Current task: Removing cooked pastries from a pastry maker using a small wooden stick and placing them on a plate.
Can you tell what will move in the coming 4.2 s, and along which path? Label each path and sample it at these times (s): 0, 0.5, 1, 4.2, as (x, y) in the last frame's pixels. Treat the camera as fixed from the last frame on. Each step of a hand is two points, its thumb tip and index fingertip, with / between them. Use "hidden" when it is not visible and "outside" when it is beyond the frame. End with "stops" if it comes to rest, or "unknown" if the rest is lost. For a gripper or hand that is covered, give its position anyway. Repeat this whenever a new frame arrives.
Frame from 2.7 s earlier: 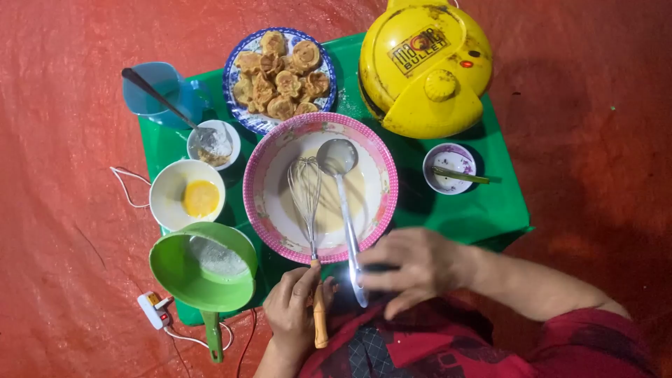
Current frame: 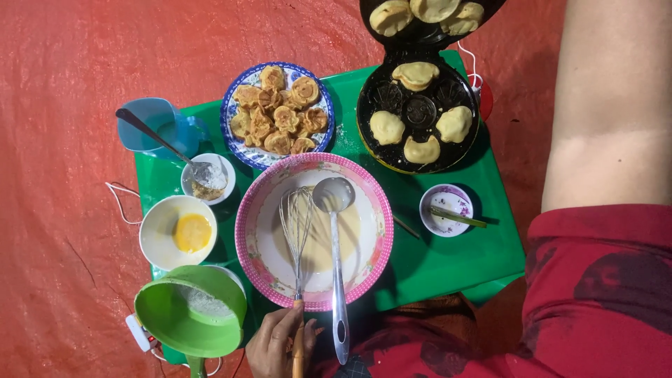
left hand: (311, 320)/(299, 307) (313, 319)/(299, 304) (312, 311)/(294, 301) (301, 321)/(264, 315)

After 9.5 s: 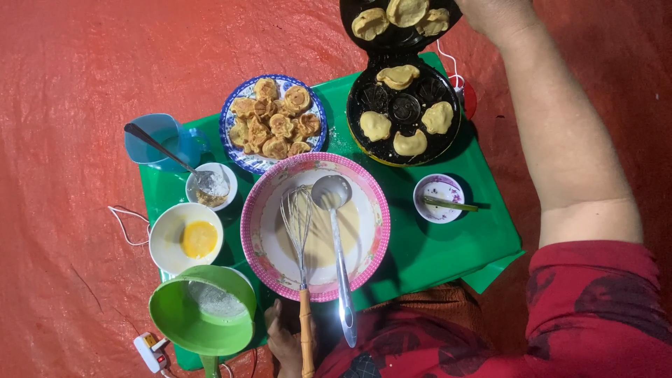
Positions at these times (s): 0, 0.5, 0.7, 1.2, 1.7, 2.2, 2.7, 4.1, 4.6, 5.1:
small wooden stick: hidden hidden hidden hidden (439, 60) (424, 56) (408, 53) hidden (416, 52) (414, 49)
round pale pastry: (434, 22) (434, 22) (434, 22) (434, 22) (403, 63) (375, 57) (393, 57) stops

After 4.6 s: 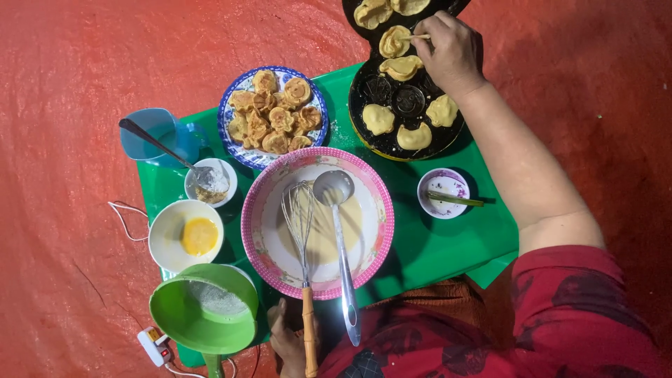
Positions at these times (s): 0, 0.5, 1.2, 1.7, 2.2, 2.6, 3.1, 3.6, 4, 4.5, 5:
small wooden stick: (419, 37) (417, 34) (482, 60) (454, 67) (464, 64) (457, 72) (462, 69) (460, 70) (467, 68) (464, 69) (465, 61)
round pale pastry: (395, 42) (395, 39) (454, 65) (434, 76) (438, 71) (433, 75) (434, 76) stops
right hand: (414, 36)/(421, 35) (428, 22)/(430, 42) (496, 52)/(496, 70) (447, 63)/(459, 62) (473, 56)/(477, 66) (465, 61)/(477, 83) (457, 61)/(475, 81) (452, 64)/(466, 67) (460, 67)/(473, 69) (469, 69)/(469, 66) (466, 57)/(469, 58)

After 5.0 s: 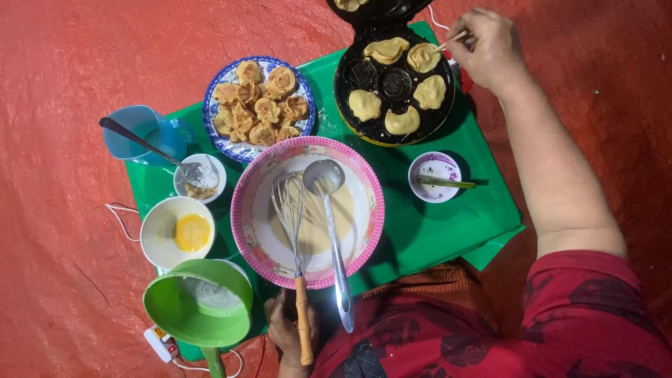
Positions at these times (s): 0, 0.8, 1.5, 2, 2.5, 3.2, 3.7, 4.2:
small wooden stick: (448, 42) (443, 52) (443, 62) (446, 64) (446, 55) (444, 55) (435, 58) (434, 56)
right hand: (449, 38)/(452, 39) (443, 47)/(444, 47) (448, 52)/(452, 60) (456, 59)/(463, 61) (457, 46)/(465, 52) (437, 52)/(447, 53) (445, 50)/(454, 58) (447, 48)/(452, 53)

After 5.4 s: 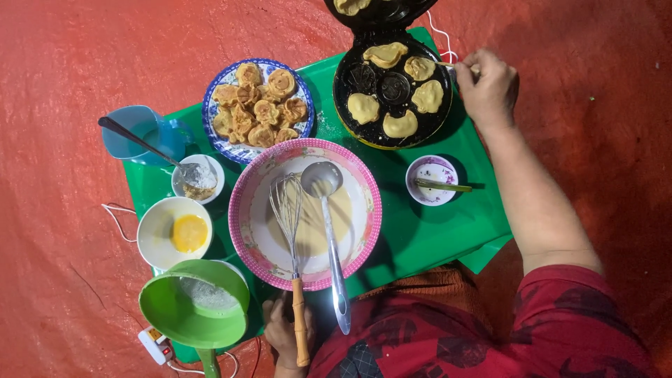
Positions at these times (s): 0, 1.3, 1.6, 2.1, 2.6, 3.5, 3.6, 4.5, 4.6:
small wooden stick: (447, 65) (409, 57) (407, 53) (407, 50) (395, 52) (413, 48) (408, 56) (412, 53) (414, 43)
right hand: (460, 62)/(464, 70) (417, 50)/(425, 51) (411, 46)/(419, 48) (414, 44)/(422, 46) (398, 46)/(406, 49) (420, 42)/(428, 46) (414, 53)/(420, 59) (423, 53)/(428, 56) (426, 41)/(434, 45)

